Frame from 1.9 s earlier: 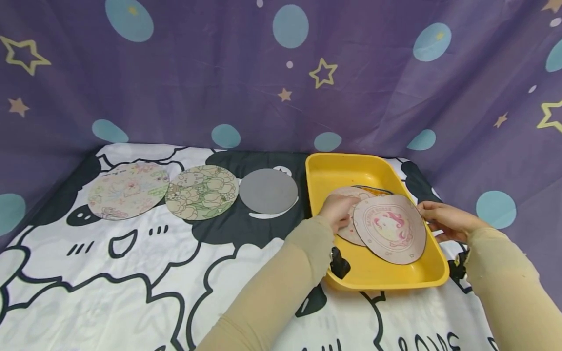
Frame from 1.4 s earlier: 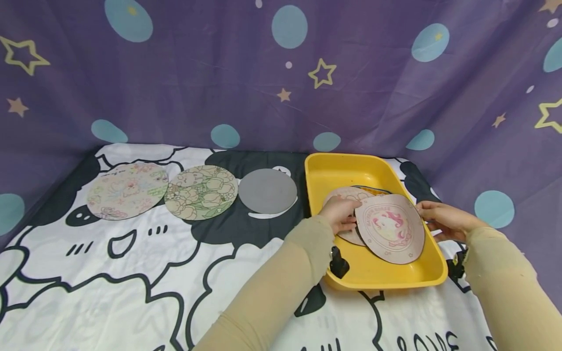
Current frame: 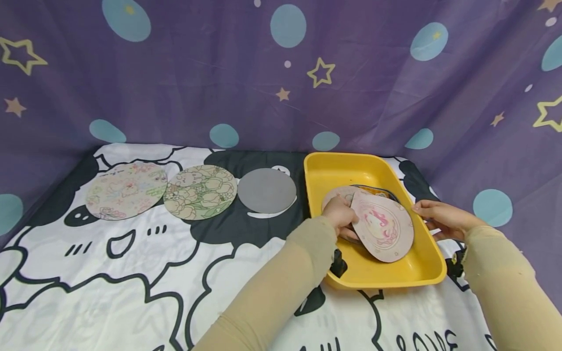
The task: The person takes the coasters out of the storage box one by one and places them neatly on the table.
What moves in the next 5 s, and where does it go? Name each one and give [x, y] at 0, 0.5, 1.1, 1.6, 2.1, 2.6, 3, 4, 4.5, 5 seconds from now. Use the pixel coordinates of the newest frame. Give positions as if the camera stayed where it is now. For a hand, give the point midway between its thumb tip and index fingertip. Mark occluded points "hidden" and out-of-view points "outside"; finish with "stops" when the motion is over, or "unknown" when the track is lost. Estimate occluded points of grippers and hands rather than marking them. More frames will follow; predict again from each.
pink unicorn coaster: [383, 226] [382, 223] [383, 218] [381, 206] [370, 205] [350, 199] [331, 204] [300, 224] [301, 227] [290, 226]
left hand: [348, 210] [351, 211] [354, 199] [355, 191] [349, 187] [330, 177] [314, 181] [268, 209] [263, 220] [251, 220]

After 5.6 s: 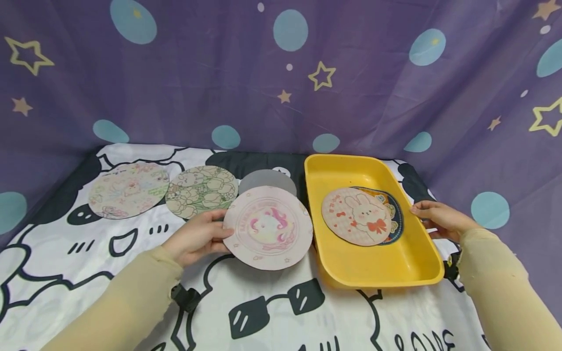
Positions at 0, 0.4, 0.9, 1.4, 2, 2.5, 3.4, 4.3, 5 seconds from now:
pink unicorn coaster: [268, 227] [265, 232] [266, 237] [266, 242] [268, 250] [270, 254] stops
left hand: [229, 220] [227, 225] [230, 228] [231, 233] [234, 239] [235, 243] [233, 238] [229, 228] [233, 217]

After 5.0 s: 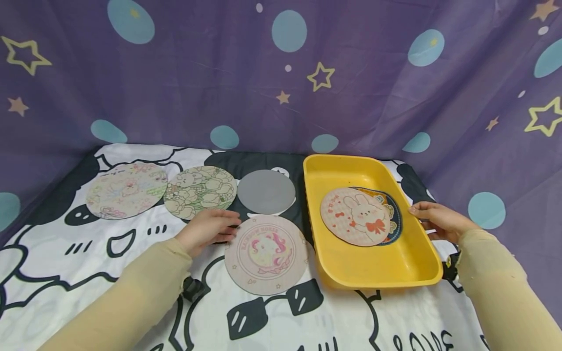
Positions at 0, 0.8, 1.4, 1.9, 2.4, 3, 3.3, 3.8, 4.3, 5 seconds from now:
left hand: [231, 217] [263, 197] [292, 181] [310, 175] [321, 170] [326, 170] [330, 177] [331, 187] [326, 193] [324, 193]

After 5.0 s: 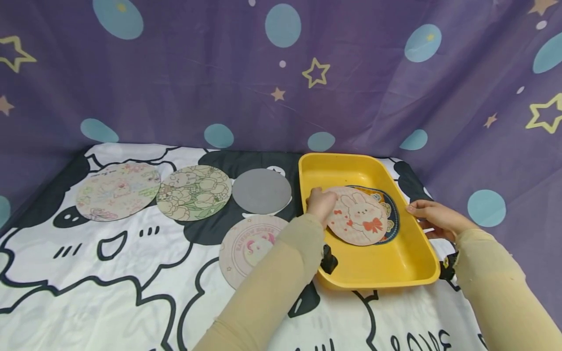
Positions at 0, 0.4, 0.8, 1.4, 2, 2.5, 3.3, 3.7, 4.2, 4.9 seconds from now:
pink bunny coaster: [354, 215] [356, 215] [360, 214] [361, 207] [373, 190] [385, 180] [360, 187] [342, 188] [328, 190] [304, 193]
left hand: [320, 192] [325, 194] [333, 198] [337, 198] [346, 186] [351, 174] [324, 180] [306, 182] [290, 184] [265, 189]

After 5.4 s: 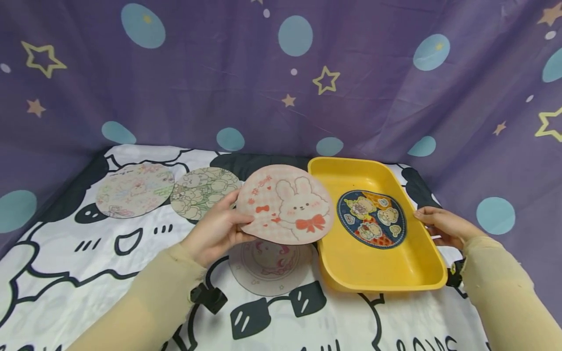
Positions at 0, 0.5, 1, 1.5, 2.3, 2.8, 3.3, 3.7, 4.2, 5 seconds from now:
pink bunny coaster: [284, 204] [271, 206] [248, 213] [227, 213] [201, 226] [197, 235] [197, 241] [196, 245] [192, 253] [189, 257]
left hand: [246, 201] [231, 204] [208, 210] [189, 213] [164, 226] [163, 237] [161, 243] [156, 246] [153, 252] [149, 253]

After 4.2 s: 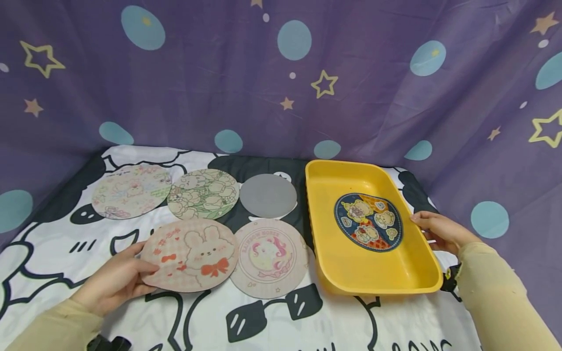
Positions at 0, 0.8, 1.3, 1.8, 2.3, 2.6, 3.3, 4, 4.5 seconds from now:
left hand: [149, 253] [145, 254] [137, 247] [132, 241] [135, 239] [138, 226] [153, 212] [174, 197] [188, 192]

